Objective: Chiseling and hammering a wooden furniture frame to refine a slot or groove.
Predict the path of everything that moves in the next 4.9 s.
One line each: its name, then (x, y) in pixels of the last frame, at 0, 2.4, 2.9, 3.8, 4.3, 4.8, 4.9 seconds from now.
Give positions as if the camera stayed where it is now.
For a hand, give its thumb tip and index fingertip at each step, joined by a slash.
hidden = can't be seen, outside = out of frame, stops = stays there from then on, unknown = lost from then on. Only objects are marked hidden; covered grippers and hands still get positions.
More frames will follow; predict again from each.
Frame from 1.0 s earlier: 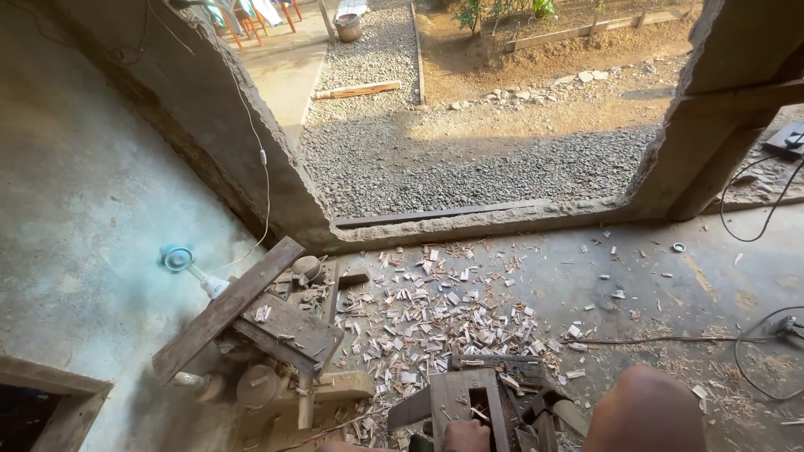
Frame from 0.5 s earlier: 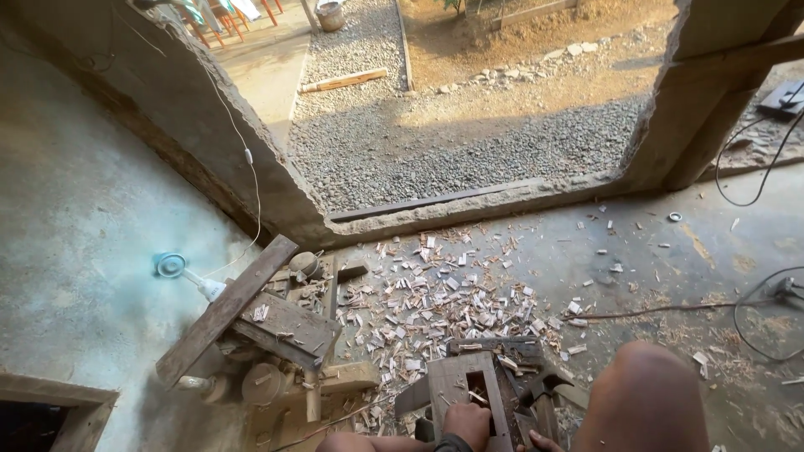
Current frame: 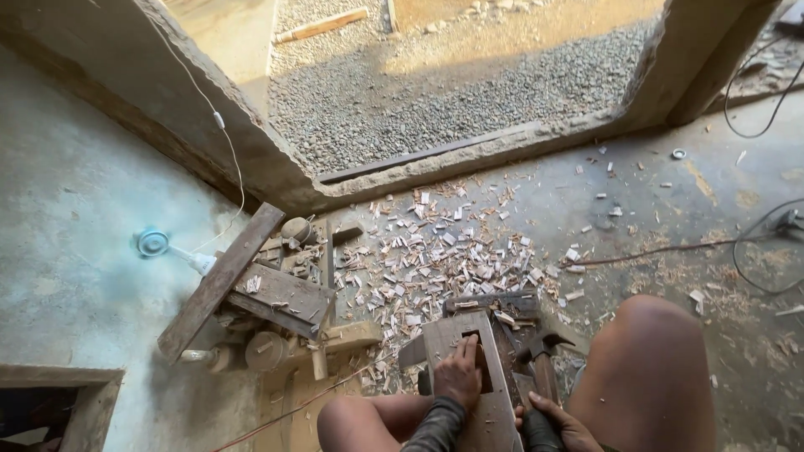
claw hammer with wooden handle: (545, 374) hidden hidden (586, 414) (594, 419) (601, 424) (595, 413)
chisel with dark wrapped handle: (535, 421) hidden hidden outside outside outside outside
left hand: (477, 370)/(470, 337) (514, 331)/(491, 335) (517, 327)/(498, 335) (512, 423)/(512, 377) (516, 383)/(511, 369) (503, 348)/(502, 359) (497, 340)/(499, 343)

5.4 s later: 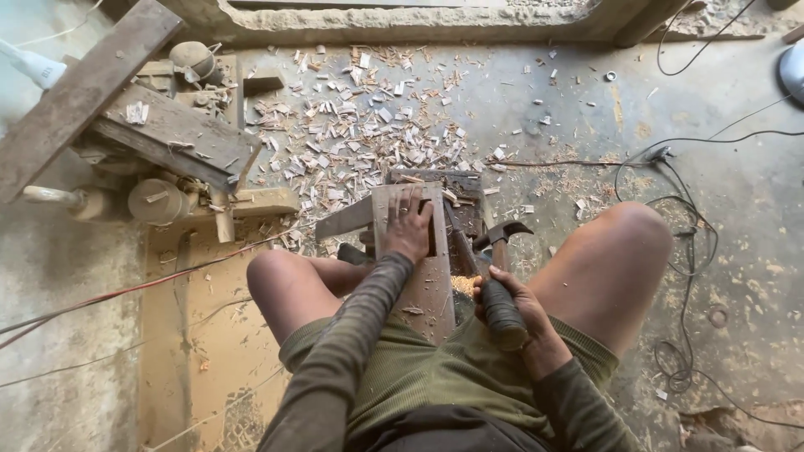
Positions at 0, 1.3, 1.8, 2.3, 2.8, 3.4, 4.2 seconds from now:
claw hammer with wooden handle: (500, 256) (492, 253) (490, 279) (486, 275) (490, 268) (519, 149) (527, 114)
chisel with dark wrapped handle: (494, 298) (477, 299) (384, 203) (400, 179) (401, 173) (418, 181) (415, 177)
left hand: (414, 230)/(417, 214) (464, 325)/(480, 286) (382, 209)/(365, 183) (403, 179)/(386, 160) (422, 177)/(411, 158) (435, 180)/(421, 162) (432, 181)/(418, 163)
right hand: (494, 267)/(481, 278) (487, 269)/(467, 277) (481, 277)/(464, 284) (474, 289)/(469, 288) (474, 288)/(470, 289) (505, 205)/(504, 190) (514, 15)/(516, 58)

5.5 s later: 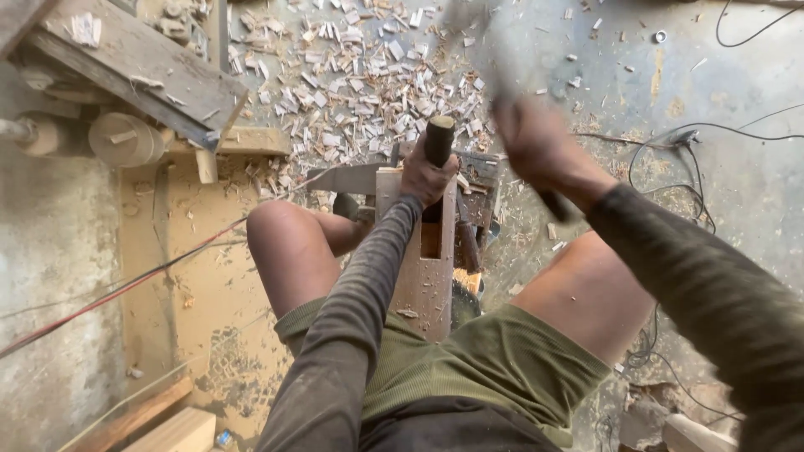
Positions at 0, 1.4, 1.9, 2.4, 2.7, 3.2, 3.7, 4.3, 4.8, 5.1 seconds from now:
claw hammer with wooden handle: (513, 107) (496, 109) (543, 87) (519, 90) (536, 62) (538, 71) (516, 113) (527, 181) (536, 216) (535, 216)
chisel with dark wrapped handle: (436, 149) (438, 153) (434, 149) (434, 145) (432, 145) (436, 149) (435, 152) (431, 180) (429, 227) (430, 222)
left hand: (453, 162)/(443, 142) (458, 156)/(447, 134) (454, 153)/(444, 130) (451, 152)/(442, 129) (452, 155)/(440, 135) (452, 158)/(443, 140) (454, 161)/(444, 142) (454, 175)/(446, 156) (422, 245)/(429, 221) (419, 238)/(431, 217)
right hand: (494, 138)/(509, 151) (506, 160)/(519, 165) (519, 103)/(521, 141) (499, 113)/(507, 134) (516, 91)/(521, 117) (530, 88)/(530, 113) (515, 142)/(519, 161) (516, 198)/(518, 214) (528, 216)/(524, 230) (526, 214)/(521, 230)

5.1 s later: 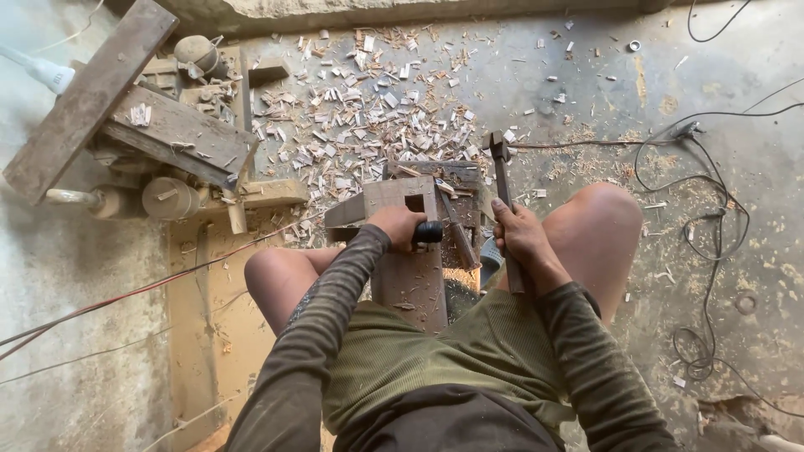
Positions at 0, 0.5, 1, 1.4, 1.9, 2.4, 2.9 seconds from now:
chisel with dark wrapped handle: (421, 232) (422, 231) (429, 225) (429, 225) (431, 233) (292, 182) (373, 224)
left hand: (413, 248)/(421, 228) (411, 245)/(421, 224) (424, 247)/(422, 223) (421, 244)/(423, 222) (427, 252)/(423, 228) (307, 163)/(290, 147) (394, 222)/(373, 205)

